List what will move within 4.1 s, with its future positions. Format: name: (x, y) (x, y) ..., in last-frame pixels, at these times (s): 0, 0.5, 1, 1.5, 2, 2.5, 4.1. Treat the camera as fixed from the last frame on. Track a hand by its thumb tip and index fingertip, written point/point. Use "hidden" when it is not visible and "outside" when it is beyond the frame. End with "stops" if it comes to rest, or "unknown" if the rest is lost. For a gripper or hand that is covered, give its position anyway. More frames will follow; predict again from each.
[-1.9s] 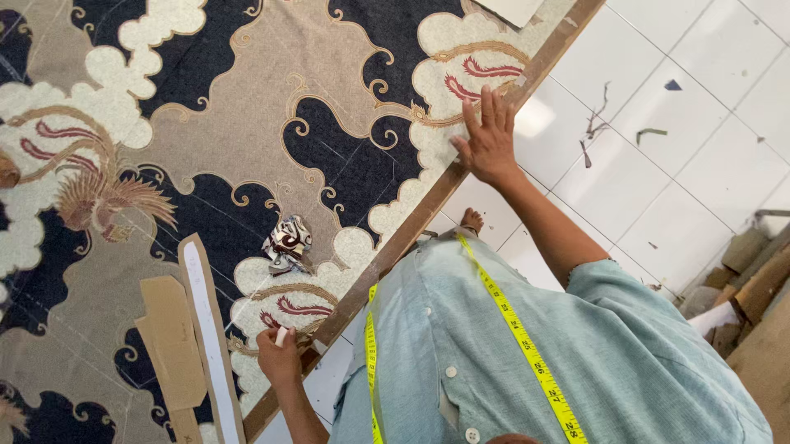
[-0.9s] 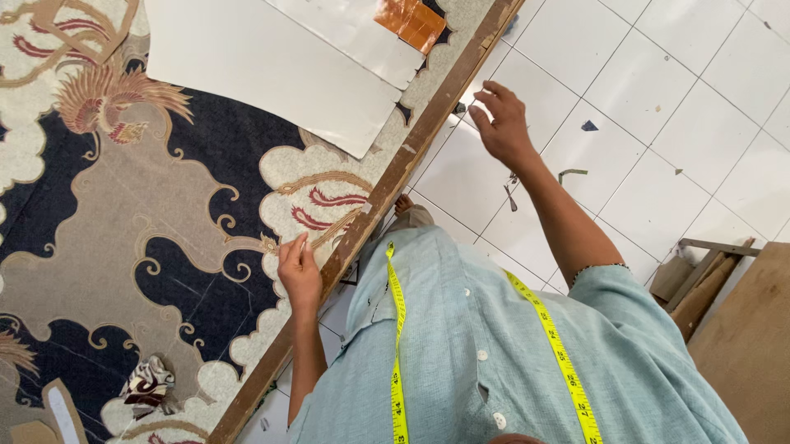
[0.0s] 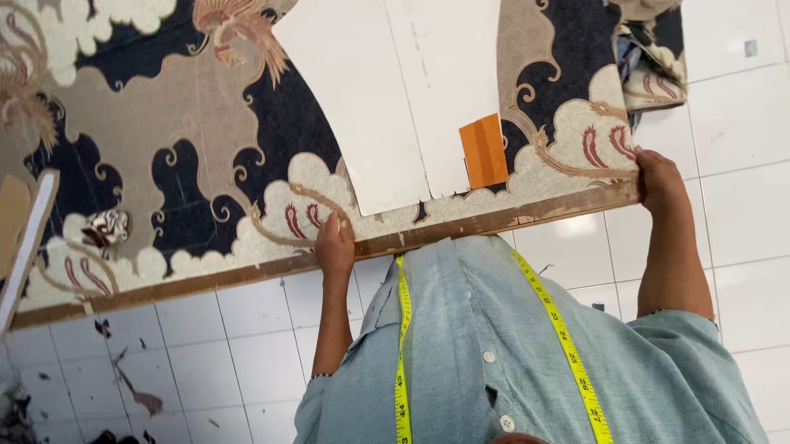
white tailor's chalk: (339, 226) hidden hidden hidden (346, 238) (320, 257) (328, 264)
left hand: (344, 222)/(336, 210) (347, 222)/(344, 213) (359, 238)/(355, 233) (358, 231)/(345, 232) (359, 236)/(347, 237) (339, 251)/(326, 252) (344, 259)/(331, 259)
right hand: (636, 140)/(624, 146) (643, 145)/(651, 134) (644, 159)/(642, 152) (578, 148)/(605, 120) (632, 165)/(650, 156) (631, 162)/(628, 159) outside

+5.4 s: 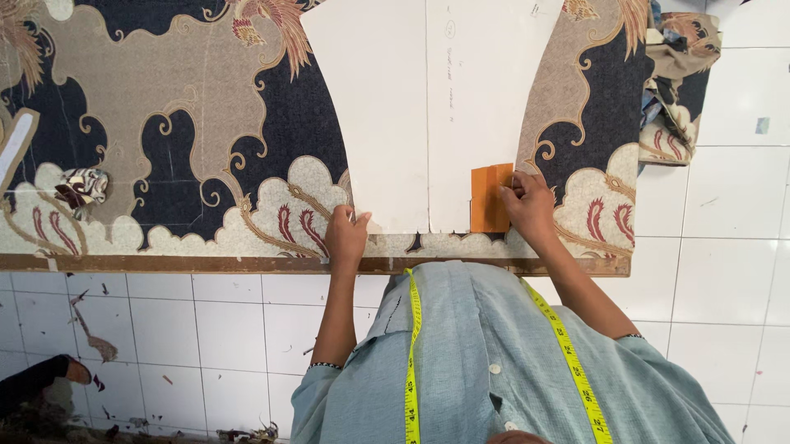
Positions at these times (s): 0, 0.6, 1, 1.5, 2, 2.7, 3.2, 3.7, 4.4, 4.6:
white tailor's chalk: (353, 217) (360, 214) (361, 219) (354, 224) (342, 226) (445, 223) (545, 223) (527, 220) hidden hidden
white paper sleeve pattern with orange tape: (427, 80) (427, 80) (427, 80) (427, 80) (427, 80) (427, 80) (427, 80) (429, 141) (431, 127) (429, 124)
left hand: (369, 215)/(349, 212) (376, 213)/(358, 211) (376, 217)/(360, 218) (369, 222)/(355, 222) (356, 216)/(347, 212) (443, 201)/(459, 174) (374, 224)/(366, 205) (372, 239)/(362, 217) stops
right hand: (503, 189)/(511, 173) (514, 183)/(521, 175) (514, 188)/(523, 178) (508, 192)/(515, 184) (516, 192)/(518, 189) (431, 230)/(431, 218) (543, 222)/(551, 213) (518, 218)/(526, 218) (509, 223)/(514, 225) (508, 224)/(513, 225)

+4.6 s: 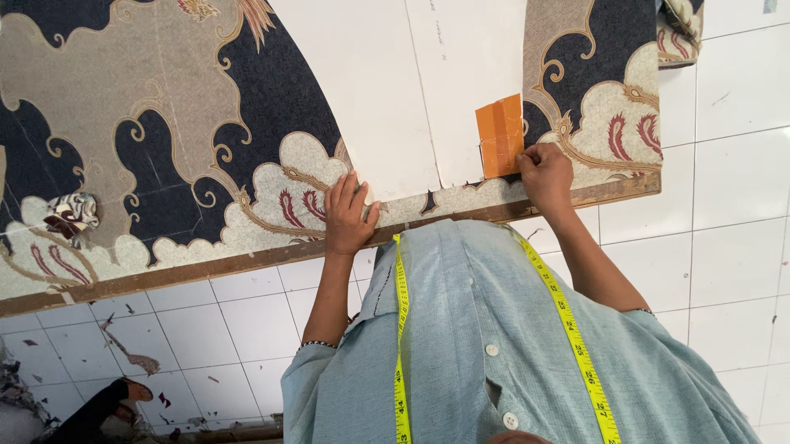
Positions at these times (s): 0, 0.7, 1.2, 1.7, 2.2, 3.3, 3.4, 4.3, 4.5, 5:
white tailor's chalk: hidden hidden hidden (545, 124) (359, 43) (311, 7) (307, 1) (304, 3) (301, 3) (334, 65)
white paper sleeve pattern with orange tape: (417, 62) (405, 42) (410, 55) (424, 20) stops
left hand: (376, 204)/(364, 185) (370, 208)/(359, 190) (372, 204)/(362, 185) (357, 180)/(348, 162) (336, 78)/(317, 36) (350, 83)/(332, 49) (350, 83)/(332, 50) (288, 13)/outside (288, 10)/outside (286, 10)/outside
right hand: (520, 156)/(525, 157) (512, 162)/(516, 162) (515, 157)/(521, 159) (549, 110)/(549, 106) (356, 41)/(362, 29) (308, 6)/outside (304, 0)/outside (305, 10)/outside (304, 9)/outside (338, 69)/(334, 61)

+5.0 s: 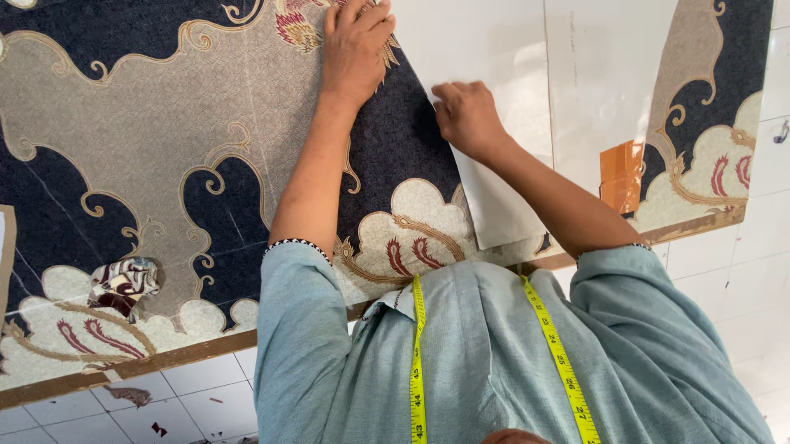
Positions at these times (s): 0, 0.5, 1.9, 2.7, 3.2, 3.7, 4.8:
white tailor's chalk: (436, 100) (467, 153) (499, 233) (475, 223) (486, 228) hidden hidden
left hand: (380, 35)/(392, 20) (415, 71)/(407, 41) unknown
right hand: (441, 104)/(436, 95) (462, 160)/(461, 145) (493, 239)/(492, 227) (475, 228)/(472, 220) (486, 235)/(483, 226) (489, 241)/(475, 232) (518, 235)/(509, 225)

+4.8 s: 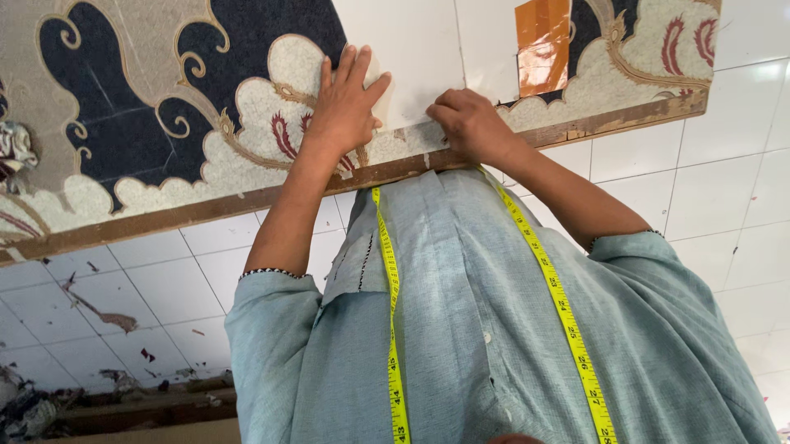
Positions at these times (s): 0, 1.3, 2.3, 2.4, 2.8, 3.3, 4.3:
white tailor's chalk: hidden hidden (450, 84) (438, 83) (424, 99) (417, 92) (414, 90)
left hand: (378, 127)/(387, 75) (376, 123)/(388, 72) (370, 71)/(388, 37) (371, 64)/(390, 36) (377, 60)/(393, 37) (379, 54)/(391, 35) (379, 51)/(393, 30)
right hand: (441, 128)/(429, 113) (449, 124)/(432, 113) (456, 89)/(450, 75) (444, 90)/(437, 76) (427, 105)/(423, 98) (421, 97)/(422, 94) (421, 94)/(421, 92)

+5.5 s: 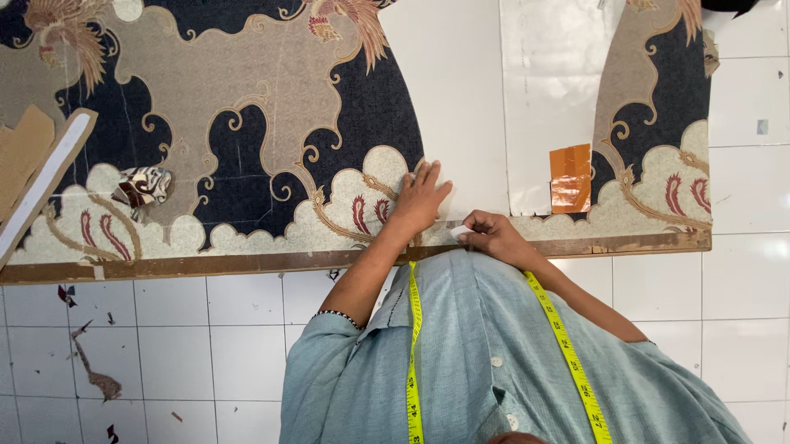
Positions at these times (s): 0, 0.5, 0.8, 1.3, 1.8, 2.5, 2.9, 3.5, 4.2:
white tailor's chalk: (460, 232) (466, 229) (470, 227) (519, 208) (552, 196) (558, 189) stops
white paper sleeve pattern with orange tape: (504, 76) (504, 76) (504, 76) (504, 76) (504, 76) (500, 64) (498, 60) (500, 53) (500, 54)
left hand: (436, 214)/(450, 183) (436, 215)/(450, 184) (435, 214)/(449, 182) (431, 202)/(448, 171) (423, 187)/(443, 170) (428, 192)/(437, 177) (427, 190)/(436, 176) (423, 196)/(436, 177) (420, 205)/(437, 180)
right hand: (462, 237)/(463, 237) (467, 233)/(467, 232) (470, 232)/(464, 217) (520, 213)/(515, 200) (553, 188)/(550, 183) (554, 178)/(556, 176) (553, 173)/(557, 175) (553, 168)/(554, 171) (553, 172)/(557, 179)

